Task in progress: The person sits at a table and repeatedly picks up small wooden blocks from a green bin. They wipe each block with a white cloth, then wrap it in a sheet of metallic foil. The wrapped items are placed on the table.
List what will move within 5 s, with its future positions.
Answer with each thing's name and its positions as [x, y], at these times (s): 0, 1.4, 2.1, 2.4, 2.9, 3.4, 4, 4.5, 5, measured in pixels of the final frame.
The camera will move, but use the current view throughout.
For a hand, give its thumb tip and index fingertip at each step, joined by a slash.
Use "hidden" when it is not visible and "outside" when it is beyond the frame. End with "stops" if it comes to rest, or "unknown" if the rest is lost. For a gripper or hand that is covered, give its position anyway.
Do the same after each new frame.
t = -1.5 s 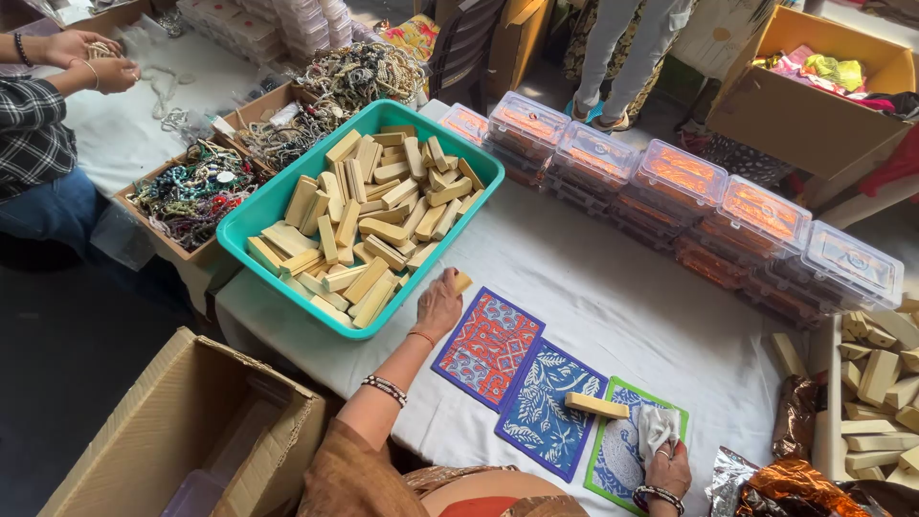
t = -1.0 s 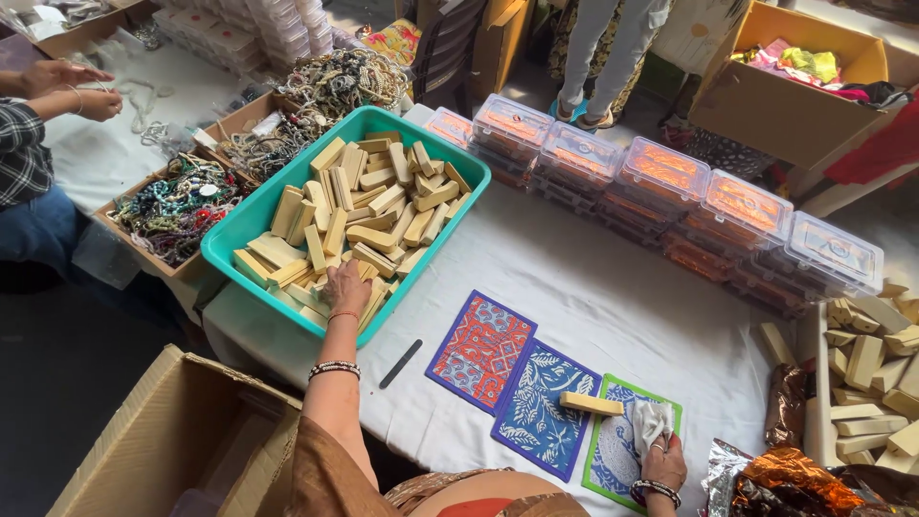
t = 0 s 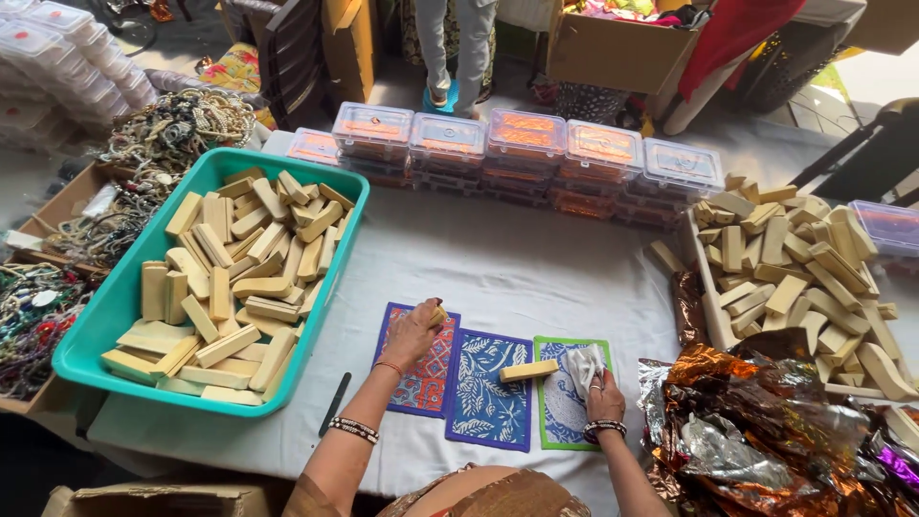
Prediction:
plain wooden block: [528, 371] [528, 371] [493, 331] [490, 339] [489, 341] [492, 337] [492, 343] [545, 363] hidden
grooved wooden block: [435, 313] [441, 326] [489, 324] [486, 329] [487, 330] [493, 327] [496, 335] [552, 350] hidden
white cloth: [584, 368] [582, 367] [581, 367] [579, 367] [579, 366] [577, 366] [579, 367] [579, 367] [533, 353]
left hand: [437, 324]/[436, 297] [345, 292]/[327, 277] [486, 346]/[486, 316] [480, 353]/[475, 325] [479, 358]/[479, 332] [484, 350]/[477, 322] [484, 357]/[475, 330] [534, 376]/[534, 340] [526, 383]/[518, 351]
right hand: [596, 375]/[599, 366] [594, 375]/[598, 366] [592, 375]/[599, 366] [591, 375]/[598, 366] [591, 374]/[597, 365] [588, 375]/[592, 364] [591, 374]/[593, 365] [592, 373]/[595, 363] [543, 362]/[545, 347]

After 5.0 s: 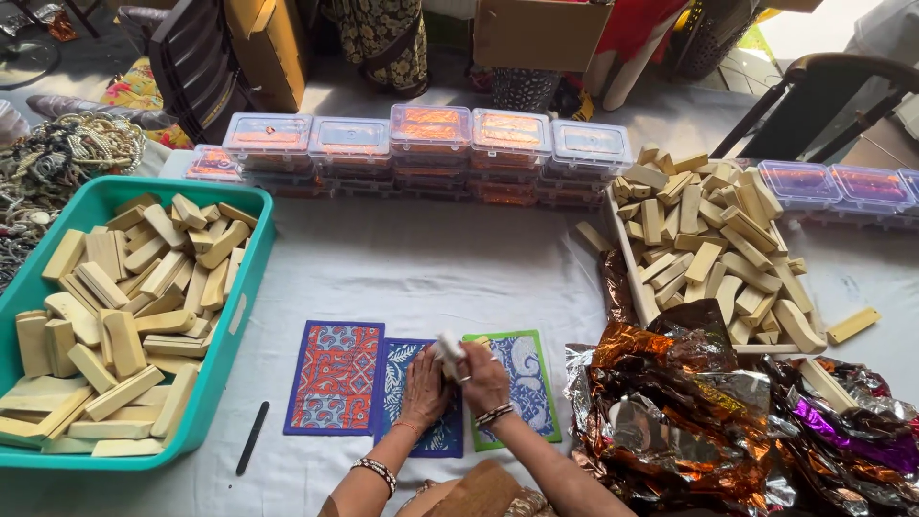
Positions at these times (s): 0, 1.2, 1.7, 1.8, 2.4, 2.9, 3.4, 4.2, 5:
plain wooden block: hidden [467, 366] [464, 366] [467, 364] [466, 365] [472, 361] [477, 358] [454, 385] [454, 385]
white cloth: [449, 353] [487, 326] [477, 334] [491, 331] [482, 330] [447, 353] [429, 368] [483, 340] [473, 333]
left hand: [451, 383]/[441, 351] [456, 381]/[439, 355] [455, 378]/[438, 355] [455, 379]/[438, 355] [456, 382]/[439, 355] [452, 386]/[438, 358] [451, 383]/[448, 364] [440, 363]/[435, 347] [439, 376]/[431, 357]
right hand: [459, 361]/[461, 345] [494, 333]/[498, 329] [491, 345]/[493, 331] [503, 340]/[507, 326] [494, 339]/[497, 329] [460, 365]/[456, 350] [452, 376]/[448, 356] [491, 345]/[491, 342] [485, 341]/[484, 327]

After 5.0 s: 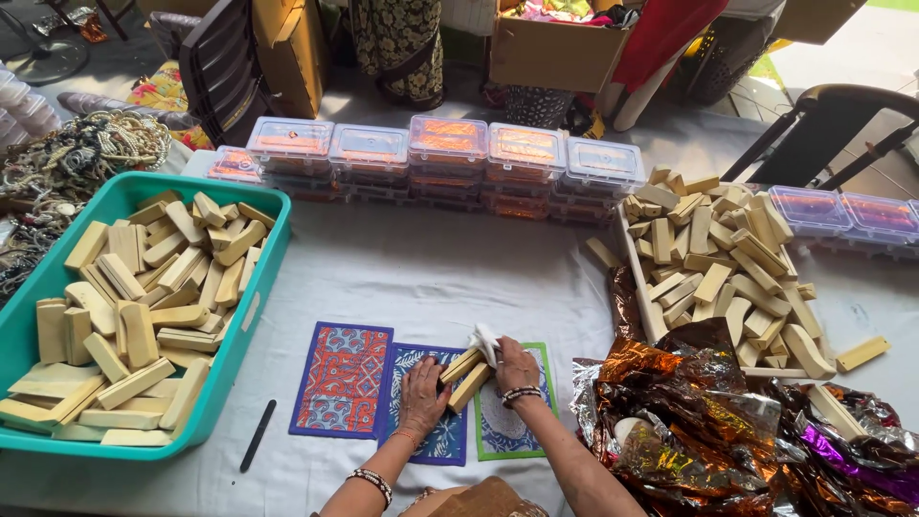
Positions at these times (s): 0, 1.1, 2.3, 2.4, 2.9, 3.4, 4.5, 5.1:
plain wooden block: [468, 386] [468, 386] hidden hidden hidden hidden [479, 386] [489, 394]
grooved wooden block: [459, 365] [474, 369] [465, 351] [476, 349] [475, 383] hidden [410, 362] [410, 362]
white cloth: [485, 343] [498, 361] [490, 367] [480, 366] [489, 371] [467, 369] [509, 375] [495, 379]
left hand: [450, 384]/[442, 365] [482, 374]/[475, 375] [475, 370]/[459, 354] [478, 373]/[466, 354] [486, 399]/[476, 367] [476, 383]/[477, 380] [474, 414]/[466, 387] [490, 395]/[492, 405]
right hand: [496, 351]/[496, 337] [505, 372]/[510, 356] [508, 357]/[495, 353] [487, 365]/[484, 353] [495, 361]/[493, 362] [496, 368]/[488, 362] [519, 381]/[510, 366] [512, 359]/[505, 357]

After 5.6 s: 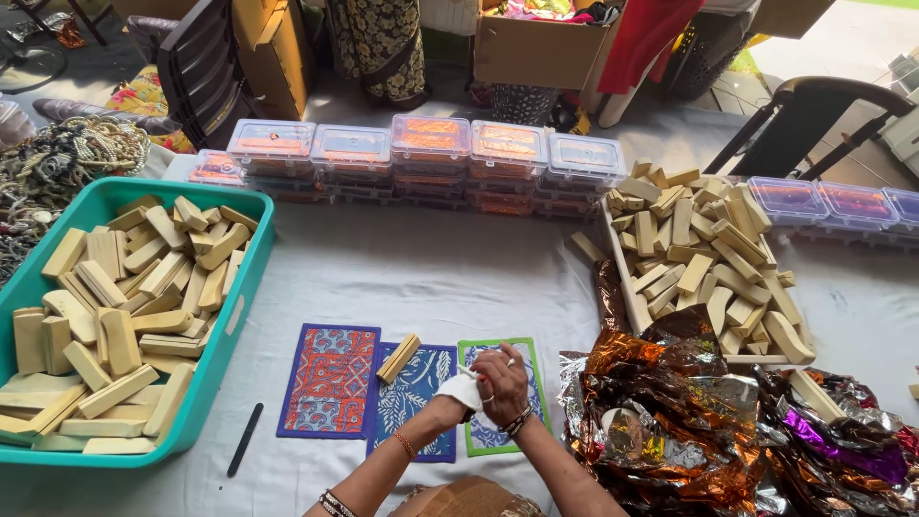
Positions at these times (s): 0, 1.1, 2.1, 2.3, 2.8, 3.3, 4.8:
plain wooden block: hidden [477, 384] [481, 371] [465, 343] [478, 348] [471, 370] [396, 364]
white cloth: [461, 389] [484, 355] [484, 336] [508, 334] [478, 357] [480, 359] [492, 374]
left hand: [479, 388]/[478, 394] [470, 394]/[460, 368] [478, 373]/[483, 380] [468, 360]/[474, 346] [479, 394]/[466, 343] [468, 390]/[470, 344] [388, 382]/[375, 369]
right hand: [481, 372]/[475, 364] [484, 356]/[491, 364] [501, 324]/[495, 327] [530, 320]/[509, 321] [468, 360]/[472, 340] [474, 357]/[474, 359] [513, 387]/[502, 363]

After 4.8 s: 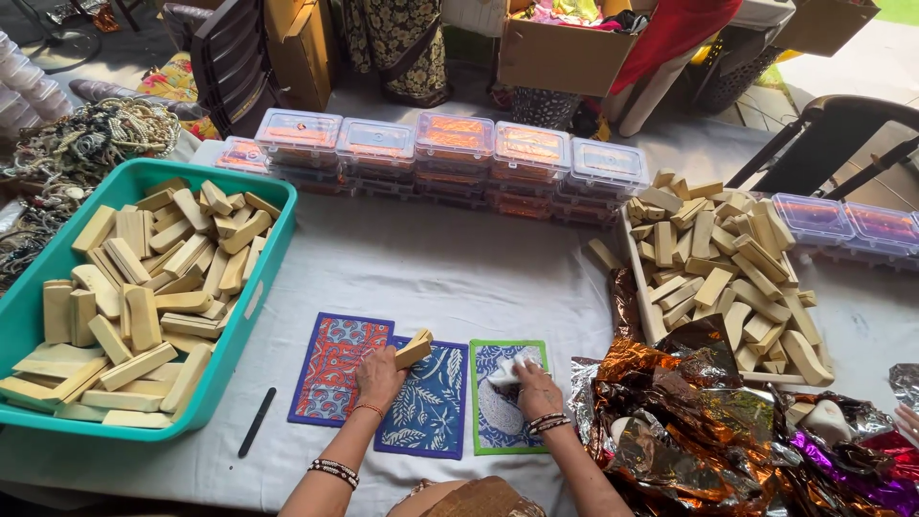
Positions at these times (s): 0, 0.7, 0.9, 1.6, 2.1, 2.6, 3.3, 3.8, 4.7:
plain wooden block: [414, 353] [453, 355] [498, 354] [504, 343] [517, 339] [511, 344] [476, 384] stops
grooved wooden block: [416, 340] [440, 351] [482, 352] [497, 330] [497, 330] [503, 336] [475, 375] stops
white cloth: [513, 369] [572, 352] stops
left hand: [405, 370]/[393, 357] [439, 373]/[425, 358] [487, 380]/[484, 364] [520, 376]/[493, 320] [487, 326]/[497, 319] [518, 365]/[497, 321] [476, 406]/[475, 374] [461, 402]/[458, 371] [464, 398]/[459, 369]
right hand: [528, 385]/[518, 361] [505, 367]/[518, 344] [505, 354]/[503, 342] [512, 343]/[514, 331] [526, 332]/[530, 322] [509, 339]/[515, 329] [487, 396]/[481, 362] [485, 400]/[485, 364] [748, 401]/[751, 398]

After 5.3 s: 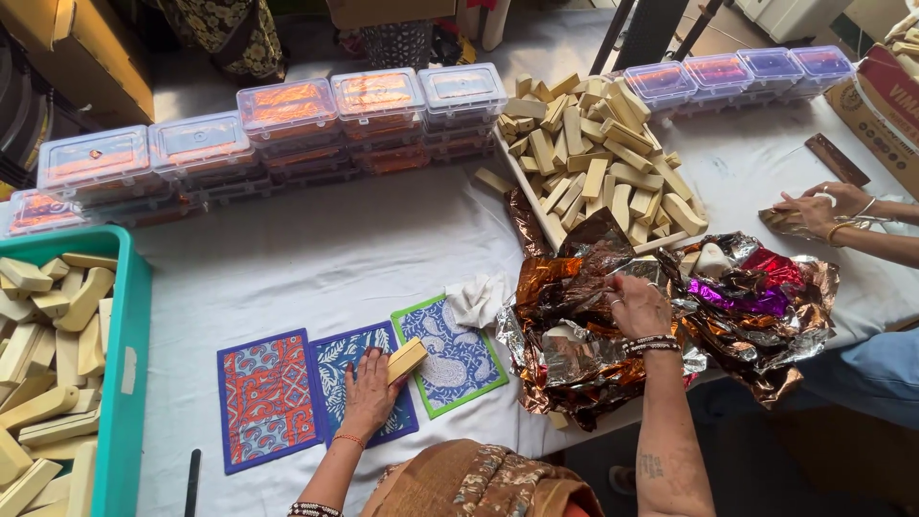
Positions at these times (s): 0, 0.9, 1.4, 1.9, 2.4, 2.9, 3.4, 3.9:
plain wooden block: [408, 362] [406, 363] [408, 364] [405, 362] [408, 362] [405, 364] [399, 362] [317, 308]
grooved wooden block: [404, 355] [402, 356] [403, 357] [400, 355] [403, 355] [400, 357] [394, 355] [309, 310]
red and silver foil sheet: hidden hidden [581, 335] [564, 335] [567, 327] [556, 345] [622, 251] [377, 308]
crumpled copper foil sheet: [592, 292] [583, 322] [615, 294] [612, 290] [612, 290] [612, 290] hidden hidden
left hand: [398, 380]/[383, 354] [398, 378]/[383, 352] [399, 380]/[384, 354] [398, 379]/[383, 352] [400, 379]/[384, 353] [397, 381]/[382, 354] [390, 381]/[376, 356] [320, 324]/[310, 319]
right hand: [609, 295]/[610, 288] [597, 327]/[595, 324] [600, 316]/[591, 326] [599, 342]/[602, 338] [615, 332]/[614, 313] [579, 333]/[583, 329] [710, 253]/[707, 257] [407, 345]/[402, 344]

